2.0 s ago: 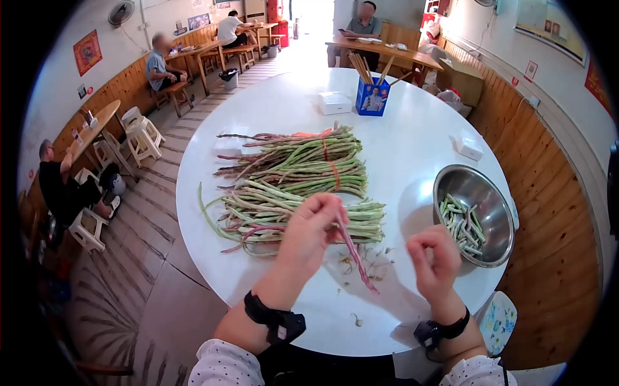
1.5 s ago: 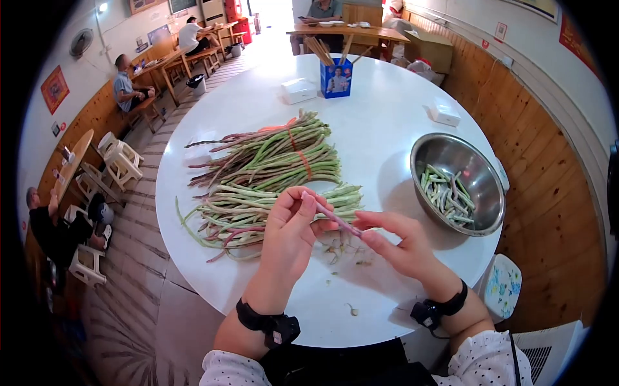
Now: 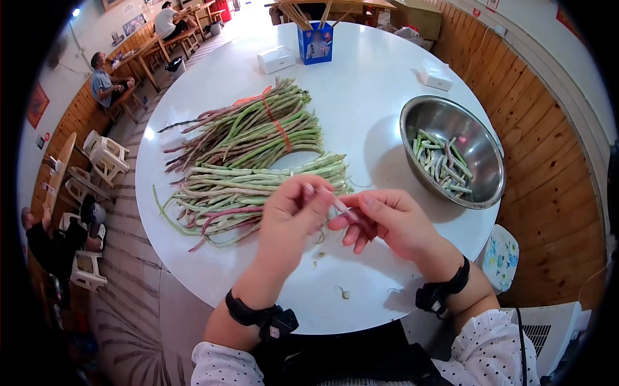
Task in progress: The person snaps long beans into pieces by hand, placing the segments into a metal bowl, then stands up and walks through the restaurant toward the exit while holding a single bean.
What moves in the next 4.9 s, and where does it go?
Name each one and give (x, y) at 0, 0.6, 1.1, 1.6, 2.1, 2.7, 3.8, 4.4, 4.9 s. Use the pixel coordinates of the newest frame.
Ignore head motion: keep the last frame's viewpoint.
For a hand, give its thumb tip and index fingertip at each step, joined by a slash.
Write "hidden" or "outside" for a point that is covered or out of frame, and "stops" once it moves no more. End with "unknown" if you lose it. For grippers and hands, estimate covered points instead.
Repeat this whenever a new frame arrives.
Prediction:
purple long bean: (344, 209) (331, 184) (354, 212) (357, 197) (354, 206) (302, 212) (354, 199) (319, 203) (326, 201)
left hand: (324, 192)/(326, 187) (288, 174)/(293, 170) (343, 205)/(357, 215) (347, 211)/(355, 192) (341, 224)/(348, 204) (278, 167)/(290, 174) (342, 208)/(350, 202) (341, 203)/(353, 196) (337, 195)/(343, 204)
right hand: (364, 195)/(336, 204) (375, 195)/(364, 177) (378, 200)/(374, 185) (375, 196)/(369, 187) (364, 206)/(355, 208) (368, 235)/(359, 235) (370, 198)/(364, 191) (433, 146)/(438, 117) (351, 234)/(361, 224)

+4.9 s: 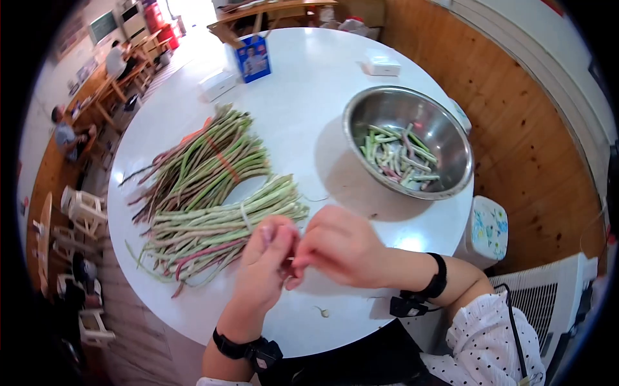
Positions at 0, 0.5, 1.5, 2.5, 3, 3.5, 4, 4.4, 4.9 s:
pale green long bean: hidden hidden hidden hidden hidden hidden (234, 210) (246, 209) (285, 240)
left hand: (282, 225)/(291, 231) (288, 162)/(283, 140) (254, 241)/(252, 227) (226, 217)/(219, 211) (223, 234)/(218, 231) (170, 222)/(168, 210) (233, 224)/(234, 222) (241, 223)/(244, 217) (275, 241)/(284, 237)
right hand: (302, 263)/(310, 251) (321, 265)/(321, 262) (320, 214)/(308, 209) (311, 228)/(305, 222) (310, 224)/(304, 220) (313, 223)/(308, 219) (314, 215)/(302, 192) (328, 192)/(319, 160) (340, 192)/(326, 170)

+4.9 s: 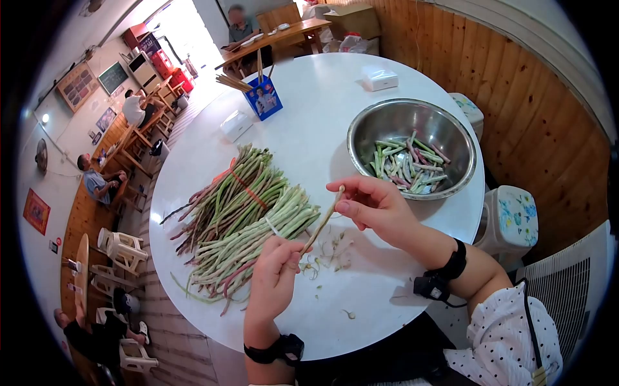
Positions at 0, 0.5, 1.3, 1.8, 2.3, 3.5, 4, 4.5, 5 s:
pale green long bean: (304, 251) (261, 298) (261, 303) (248, 306) (303, 260) (301, 283) (325, 277) (330, 276) (293, 259)
left hand: (297, 253)/(304, 250) (312, 254)/(320, 251) (310, 256)/(308, 246) (286, 245)/(284, 238) (313, 253)/(313, 247) (262, 239)/(273, 242) (268, 235)/(281, 243) (333, 266)/(337, 263) (266, 242)/(280, 244)
right hand: (341, 206)/(329, 190) (325, 255)/(309, 241) (322, 249)/(321, 249) (320, 247)/(321, 243) (328, 227)/(318, 222) (308, 277)/(303, 264) (314, 273)/(313, 273) (333, 213)/(320, 228) (319, 237)/(320, 252)

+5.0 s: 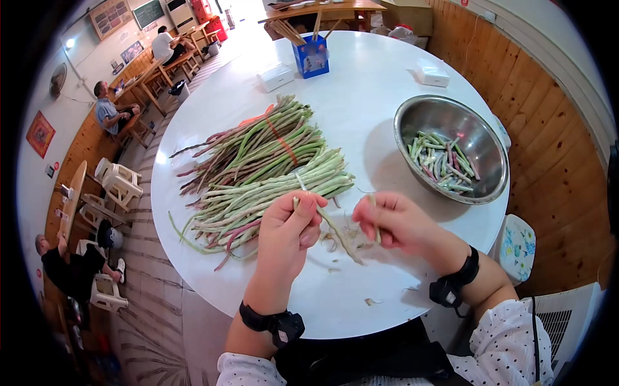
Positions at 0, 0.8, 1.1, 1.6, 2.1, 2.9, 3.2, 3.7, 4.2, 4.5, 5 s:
pale green long bean: (329, 224) (372, 226) (370, 222) (346, 228) (357, 218) hidden hidden hidden hidden hidden hidden
pale pinkish long bean: hidden hidden hidden hidden hidden hidden (263, 184) (331, 205) (281, 222) (275, 231) (272, 248)
left hand: (307, 197)/(320, 204) (328, 199)/(344, 206) (358, 222)/(367, 227) (328, 192)/(365, 203) (326, 202)/(361, 196) (273, 198)/(272, 197) (253, 190)/(256, 193) (321, 211)/(324, 205) (348, 226)/(347, 213) (348, 225)/(348, 219) (346, 232)/(343, 232)
right hand: (363, 206)/(357, 223) (386, 182)/(375, 202) (385, 181)/(375, 200) (354, 223)/(347, 215) (352, 224)/(353, 227) (382, 187)/(372, 187) (381, 190)/(369, 185) (384, 196)/(375, 177) (366, 220)/(360, 207) (365, 218)/(360, 212) (362, 222)/(361, 216)

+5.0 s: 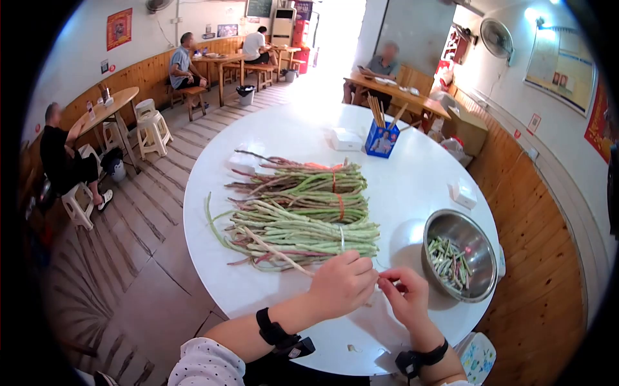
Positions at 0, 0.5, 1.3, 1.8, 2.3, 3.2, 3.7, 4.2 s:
pale pinkish long bean: (305, 271) (305, 265) (302, 259) (322, 234) (295, 215) outside outside outside
left hand: (371, 283)/(369, 282) (371, 270)/(374, 266) (367, 261)/(365, 254) (340, 238)/(336, 220) (277, 181)/(309, 180) outside/(283, 379) outside outside/(262, 382)
right hand: (381, 282)/(382, 277) (374, 283)/(374, 281) (377, 284)/(380, 281) (379, 285)/(379, 282) (395, 272)/(394, 265) outside outside outside

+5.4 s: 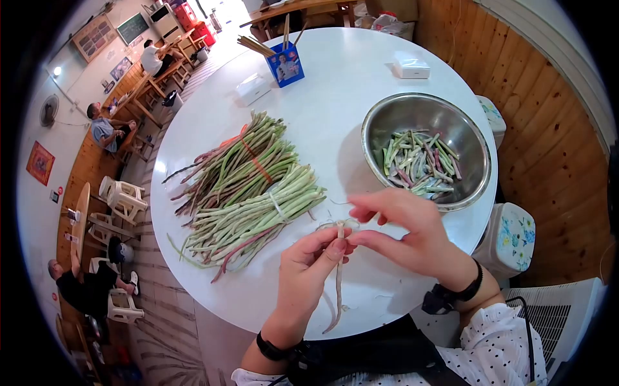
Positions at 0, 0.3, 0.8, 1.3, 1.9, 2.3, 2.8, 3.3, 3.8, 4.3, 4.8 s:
pale pinkish long bean: (339, 280) (325, 300) (299, 323) (296, 330) (298, 329) (285, 314) (276, 288) (299, 294) (297, 282) (328, 286) (299, 273)
left hand: (340, 244)/(345, 226) (316, 258)/(322, 240) (292, 283)/(299, 273) (293, 296)/(299, 285) (262, 281)/(270, 276) (225, 270)/(234, 262) (258, 296)/(241, 286) (260, 301)/(253, 298) (174, 289)/(183, 276) (304, 285)/(303, 280) (299, 289)/(295, 283)
right hand: (364, 233)/(355, 204) (325, 249)/(328, 240) (304, 284)/(304, 279) (301, 281)/(293, 281) (309, 293)/(298, 298) (331, 266)/(323, 250) (288, 297)/(278, 286) (277, 297)/(256, 295) (282, 285)/(271, 279) (337, 238)/(320, 224) (305, 275)/(296, 251)

